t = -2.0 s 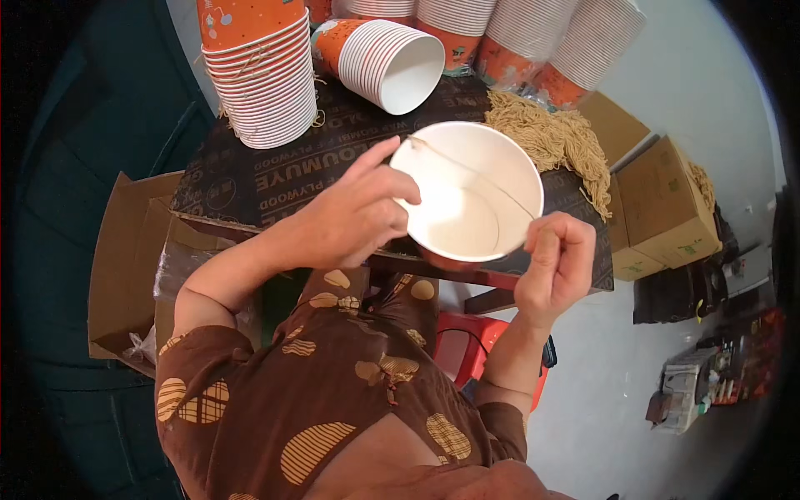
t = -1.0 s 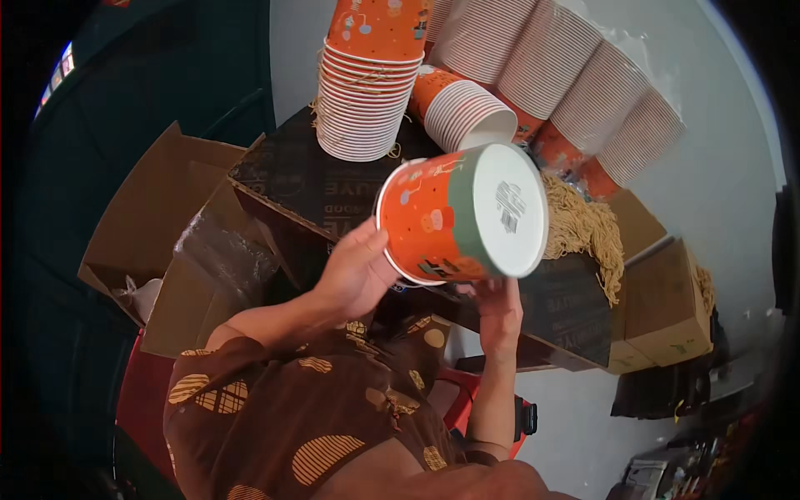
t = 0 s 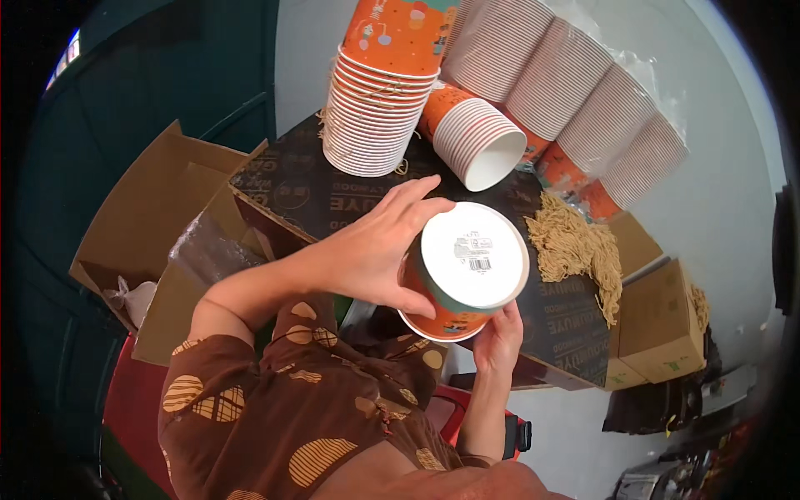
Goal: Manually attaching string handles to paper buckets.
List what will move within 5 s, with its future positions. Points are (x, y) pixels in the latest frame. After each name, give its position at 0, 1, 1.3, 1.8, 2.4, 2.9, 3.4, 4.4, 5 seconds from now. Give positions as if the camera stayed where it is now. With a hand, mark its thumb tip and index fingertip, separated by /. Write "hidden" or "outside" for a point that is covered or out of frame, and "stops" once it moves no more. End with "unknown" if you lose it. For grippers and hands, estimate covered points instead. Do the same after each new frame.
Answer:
orange paper bucket with string handle: (462, 271) (318, 96) outside outside (405, 5) (405, 26) stops
left hand: (425, 305)/(449, 202) (285, 102)/outside outside outside outside outside (476, 217)/(457, 212) (466, 170)/(448, 173) (460, 174)/(448, 182)
right hand: (495, 297)/(496, 280) (521, 301)/(515, 293) (518, 300)/(511, 295) (516, 309)/(511, 304) (516, 310)/(510, 306) (517, 312)/(510, 309) (519, 313)/(511, 309) (516, 313)/(508, 309) (510, 302)/(502, 300)

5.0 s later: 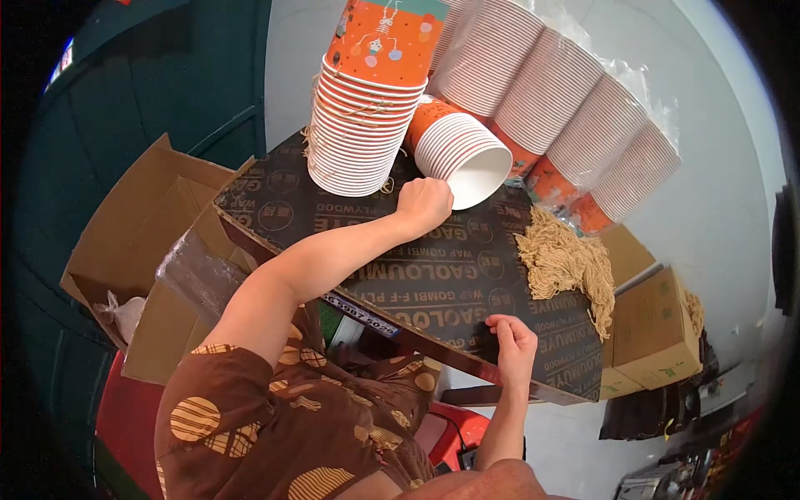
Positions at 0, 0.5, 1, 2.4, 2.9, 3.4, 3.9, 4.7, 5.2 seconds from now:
orange paper bucket with string handle: (386, 41) (386, 41) (386, 41) (386, 41) (400, 48) (396, 55) (396, 47) (392, 34) (384, 51)
orange paper bucket: (479, 176) (485, 190) (496, 205) (507, 261) stops
left hand: (448, 192)/(436, 200) (461, 222)/(448, 226) (471, 220)/(454, 223) (385, 90)/(393, 54) (378, 74)/outside (375, 82)/(440, 9) (370, 75)/outside (344, 63)/outside (354, 59)/outside
right hand: (500, 322)/(492, 319) (477, 264)/(481, 244) (468, 250)/(469, 246) (487, 322)/(492, 320) (491, 320)/(492, 314) (492, 318)/(494, 310) (492, 319)/(494, 313) stops

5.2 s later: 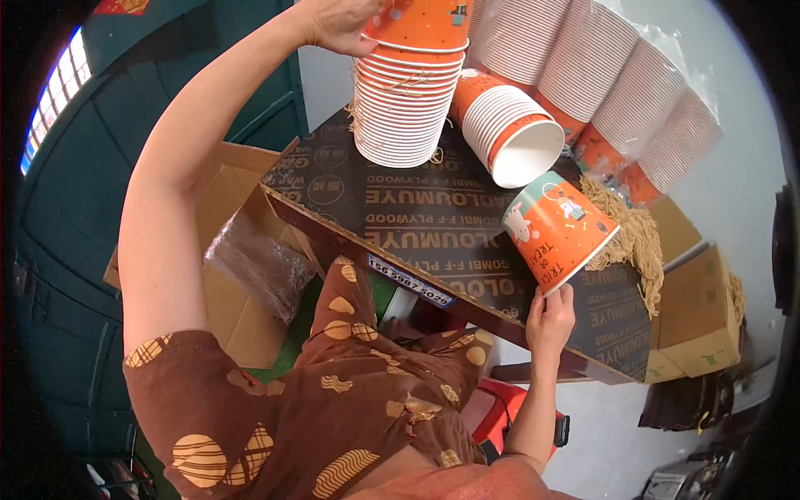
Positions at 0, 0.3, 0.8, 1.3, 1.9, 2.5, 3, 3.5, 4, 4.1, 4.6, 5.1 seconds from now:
orange paper bucket with string handle: (419, 22) (419, 27) (424, 29) (424, 42) stops
orange paper bucket: (559, 230) (559, 231) (558, 230) (561, 232) (548, 234) (527, 233) (515, 228) (515, 228) (515, 228) (515, 228) (515, 228) (522, 225)
piece of tan string: hidden hidden hidden hidden hidden hidden hidden hidden hidden (599, 267) (559, 325) (576, 310)
left hand: (390, 33)/outside (383, 44)/outside (402, 53)/(431, 0) (450, 173)/(480, 153) (460, 261)/(470, 246) (437, 241)/(442, 226) (432, 239)/(435, 226) (428, 238)/(432, 228) (427, 238)/(431, 229) (427, 240)/(431, 230) (441, 257)/(464, 239) (494, 248)/(498, 233)
right hand: (541, 291)/(545, 289) (541, 292)/(544, 291) (541, 290)/(545, 290) (544, 293)/(547, 288) (575, 296)/(578, 289) (554, 282)/(562, 264) (603, 291)/(605, 291) (604, 281)/(606, 275) (595, 270)/(597, 270) (591, 276)/(594, 276) (507, 335)/(509, 333) (547, 316)/(550, 311)

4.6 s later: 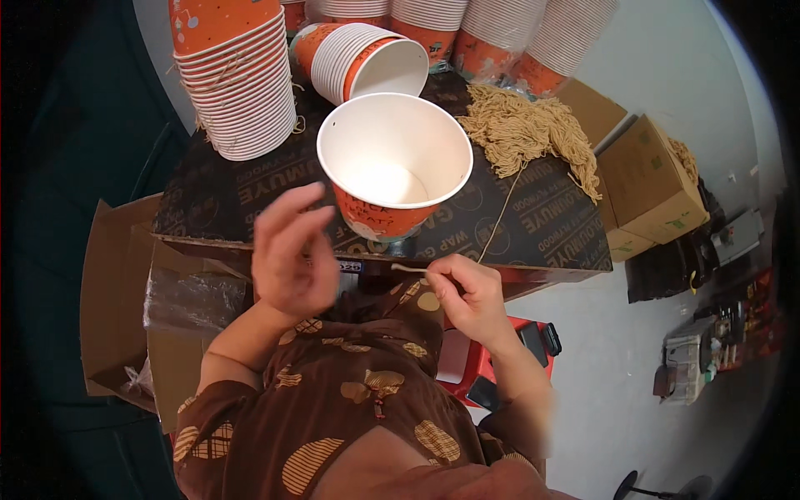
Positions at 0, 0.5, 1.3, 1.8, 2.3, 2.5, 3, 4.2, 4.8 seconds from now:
piece of tan string: (485, 250) (496, 228) (474, 240) (453, 252) (455, 254) (455, 254) (466, 216) (446, 196) (445, 192)
left hand: (314, 233)/(320, 206) (371, 198)/(363, 181) (375, 238)/(375, 277) (395, 247)/(375, 284) (389, 263)/(380, 279) (389, 266)/(382, 277) (363, 251)/(361, 266) (348, 179)/(346, 187) (425, 186)/(424, 184)
right hand: (431, 281)/(431, 278) (465, 246)/(467, 239) (435, 257)/(440, 261) (408, 278)/(414, 273) (398, 273)/(401, 273) (401, 274)/(404, 274) (456, 211)/(457, 215) (440, 193)/(442, 198) (435, 190)/(437, 195)

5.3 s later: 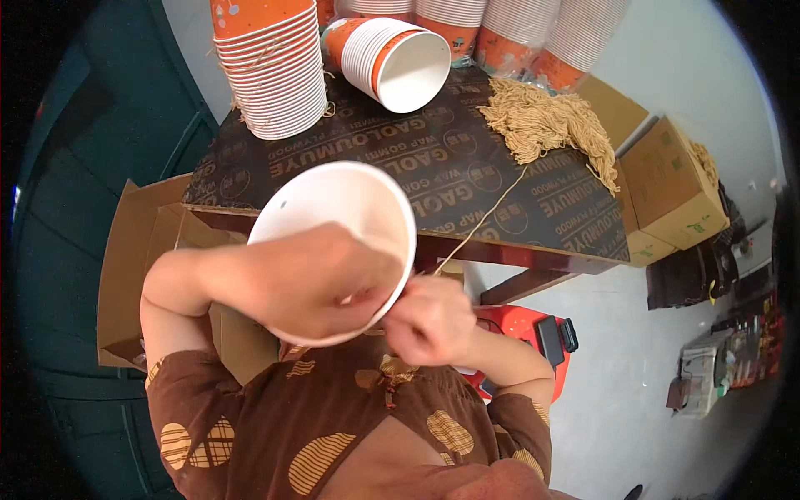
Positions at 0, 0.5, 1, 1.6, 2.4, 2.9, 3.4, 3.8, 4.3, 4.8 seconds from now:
orange paper bucket: (332, 252) (318, 298) (339, 301) (374, 299) (396, 308) stops
piece of tan string: (460, 245) (352, 297) (377, 302) (408, 282) (441, 309) (452, 304) (456, 289) (455, 284) (455, 292) (447, 293)
left hand: (373, 312)/(366, 307) (344, 292)/(341, 293) (369, 286)/(368, 291) (404, 264)/(393, 269) (434, 280)/(424, 283) (442, 279)/(440, 282) (447, 295)/(447, 293) (452, 305)/(445, 303) (448, 297)/(443, 296) (447, 289)/(443, 289)
right hand: (379, 311)/(390, 305) (350, 305)/(356, 299) (386, 302)/(385, 307) (410, 286)/(408, 296) (449, 309)/(448, 312) (466, 305)/(466, 308) (468, 276)/(470, 279) (459, 250)/(457, 246) (471, 295)/(470, 290) (451, 298)/(455, 298)

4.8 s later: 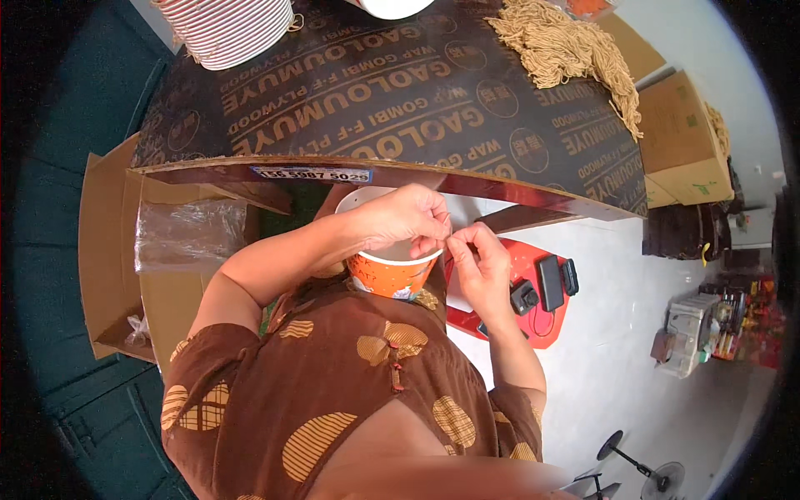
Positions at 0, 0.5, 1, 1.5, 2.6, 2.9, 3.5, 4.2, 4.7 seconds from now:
left hand: (448, 234)/(443, 233) (442, 243)/(440, 236) (439, 227)/(434, 223) (443, 232)/(436, 227) (440, 233)/(432, 231) (433, 229)/(428, 231) (428, 219)/(421, 217) (450, 217)/(444, 224) (432, 228)/(441, 234)
right hand: (452, 243)/(457, 244) (458, 242)/(458, 240) (445, 238)/(443, 232) (444, 240)/(442, 239) (455, 244)/(457, 243) (457, 250)/(459, 248) (458, 260)/(460, 258) (467, 237)/(462, 225) (457, 237)/(454, 221)

